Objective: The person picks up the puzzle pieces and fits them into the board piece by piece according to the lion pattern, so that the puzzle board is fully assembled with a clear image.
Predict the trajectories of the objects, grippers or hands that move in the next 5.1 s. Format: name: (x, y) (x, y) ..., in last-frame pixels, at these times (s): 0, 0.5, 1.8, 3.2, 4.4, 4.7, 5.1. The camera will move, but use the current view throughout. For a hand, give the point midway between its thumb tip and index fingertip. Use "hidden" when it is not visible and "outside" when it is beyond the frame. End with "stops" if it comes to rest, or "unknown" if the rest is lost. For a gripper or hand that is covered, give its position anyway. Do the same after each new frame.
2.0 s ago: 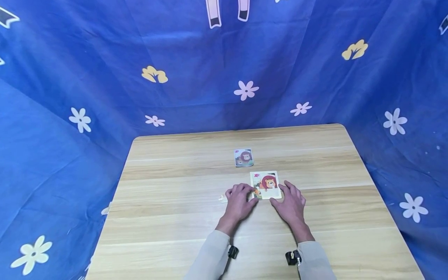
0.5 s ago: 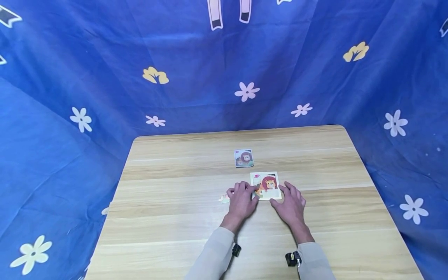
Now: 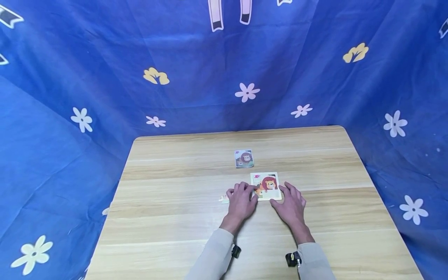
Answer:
orange and green puzzle piece: (224, 200) hidden (224, 200) (238, 200) (255, 195) (258, 195) (261, 194)
left hand: (244, 192) (228, 194) (212, 201) (225, 199) (245, 196) (246, 197) (250, 195)

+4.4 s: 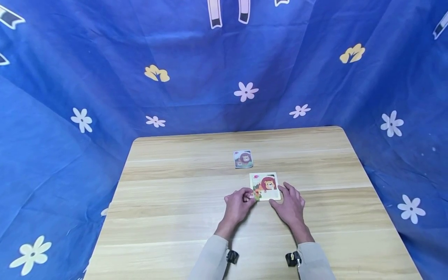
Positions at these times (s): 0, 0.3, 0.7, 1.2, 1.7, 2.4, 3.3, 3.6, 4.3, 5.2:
orange and green puzzle piece: (254, 195) (257, 195) (260, 194) (263, 193) stops
left hand: (244, 196) (245, 197) (249, 195) (251, 193) (252, 194) (251, 193) (235, 192) (230, 195) (227, 199) (231, 198)

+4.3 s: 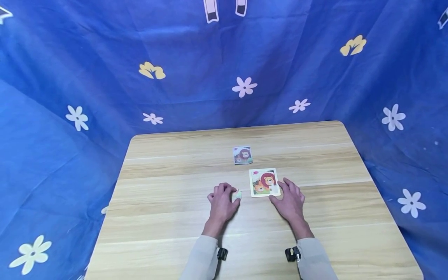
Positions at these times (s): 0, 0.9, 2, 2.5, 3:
green corner puzzle piece: (237, 195) (242, 194) (262, 190) (267, 189) (271, 189)
left hand: (226, 196) (231, 195) (247, 191) (255, 189) (260, 190)

